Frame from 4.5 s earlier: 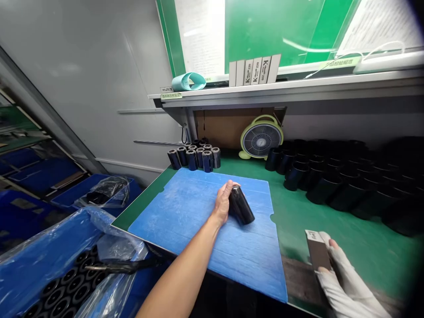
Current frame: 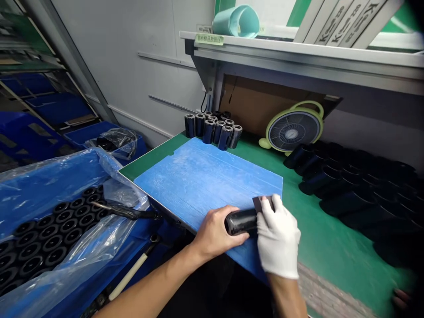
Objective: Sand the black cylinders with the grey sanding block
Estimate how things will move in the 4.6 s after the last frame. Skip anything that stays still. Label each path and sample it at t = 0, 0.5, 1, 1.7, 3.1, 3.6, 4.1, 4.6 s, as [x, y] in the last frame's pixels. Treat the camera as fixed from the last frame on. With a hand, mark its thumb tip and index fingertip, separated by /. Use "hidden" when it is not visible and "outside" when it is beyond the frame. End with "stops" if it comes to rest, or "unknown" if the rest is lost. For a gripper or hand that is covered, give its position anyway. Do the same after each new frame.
black cylinder: [242, 222] [239, 225] [237, 225] [241, 216] [232, 216] [234, 216] [254, 223] [241, 221]
grey sanding block: [262, 206] [248, 210] [243, 213] [252, 216] [234, 200] [235, 205] [307, 238] [245, 210]
left hand: [247, 240]/[244, 216] [246, 238]/[246, 219] [246, 240]/[247, 223] [253, 232]/[248, 210] [246, 221]/[251, 216] [248, 224]/[254, 219] [256, 242]/[253, 214] [251, 233]/[252, 217]
right hand: [263, 219]/[259, 208] [249, 233]/[255, 212] [250, 222]/[252, 202] [253, 224]/[261, 203] [241, 231]/[238, 210] [254, 246]/[252, 218] [307, 242]/[318, 220] [249, 234]/[248, 213]

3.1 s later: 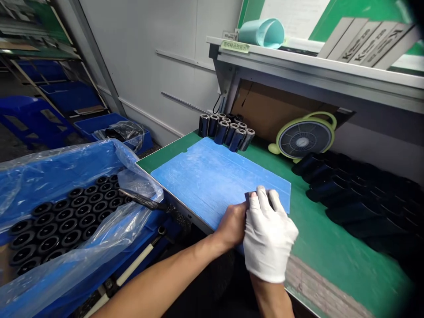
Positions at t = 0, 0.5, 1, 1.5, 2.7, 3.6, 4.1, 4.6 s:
black cylinder: [246, 215] [249, 215] [267, 223] [255, 220] [268, 226] [255, 221] [274, 231] [275, 221]
grey sanding block: [251, 200] [253, 204] [322, 240] [261, 209] [310, 248] [264, 213] [325, 227] [335, 275]
left hand: [260, 220]/[265, 216] [262, 223]/[268, 219] [269, 241]/[266, 215] [265, 232]/[266, 217] [269, 243]/[268, 218] [264, 233]/[268, 221] [272, 249]/[270, 222] [282, 211]/[280, 197]
right hand: [258, 228]/[254, 209] [273, 243]/[270, 217] [322, 243]/[333, 224] [265, 232]/[264, 212] [312, 259]/[323, 240] [268, 231]/[267, 212] [323, 237]/[332, 218] [350, 282]/[352, 267]

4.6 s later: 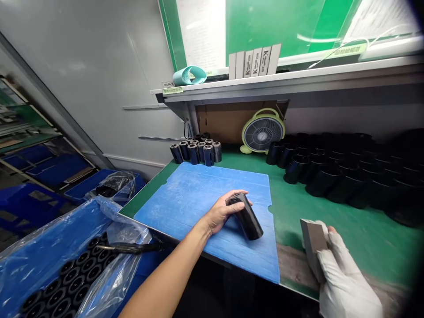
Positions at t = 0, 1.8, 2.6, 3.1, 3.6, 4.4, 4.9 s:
black cylinder: [246, 216] [248, 207] [248, 210] [246, 205] [249, 237] stops
grey sanding block: [314, 247] [251, 164] [247, 219] [299, 212] [284, 225] [260, 247] [244, 250]
left hand: [245, 206]/[247, 192] [242, 182]/[251, 189] [243, 182]/[252, 189] [231, 178]/[245, 186] [253, 257]/[245, 224] [252, 251]/[247, 226] [246, 245]/[246, 229]
right hand: [323, 249]/[327, 232] [253, 170]/[251, 165] [243, 216]/[236, 196] [303, 209]/[311, 196] unknown

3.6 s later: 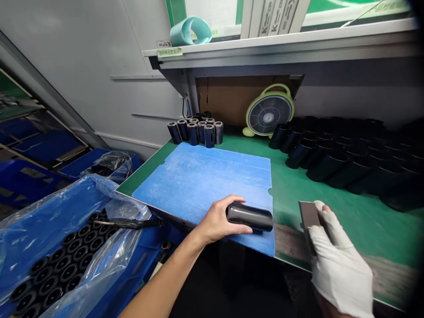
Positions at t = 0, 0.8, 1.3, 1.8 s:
black cylinder: [250, 217] [249, 217] [248, 216] [234, 197]
grey sanding block: [286, 207] [259, 226] [244, 229] hidden
left hand: [253, 235]/[246, 205] [251, 230]/[248, 207] [246, 224]/[247, 209] [242, 212]/[233, 194]

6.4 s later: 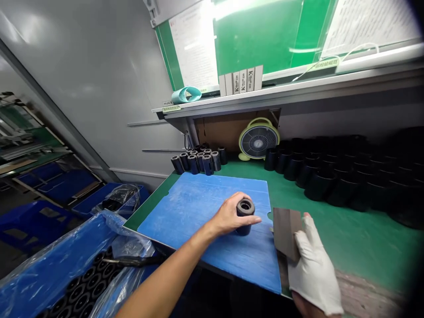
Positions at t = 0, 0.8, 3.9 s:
black cylinder: [244, 216] [246, 220] [257, 249]
grey sanding block: hidden [255, 212] [313, 259]
left hand: [261, 215]/[253, 206] [235, 201]/[249, 210] [263, 263]/[253, 234]

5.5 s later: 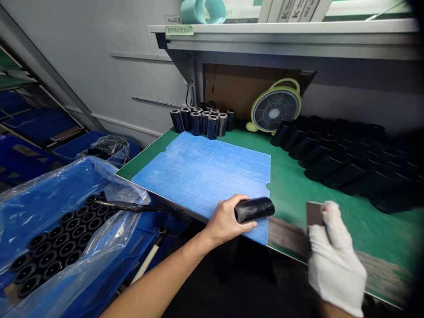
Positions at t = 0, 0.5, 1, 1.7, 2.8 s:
grey sanding block: hidden [255, 201] [254, 202] [301, 171] [264, 200]

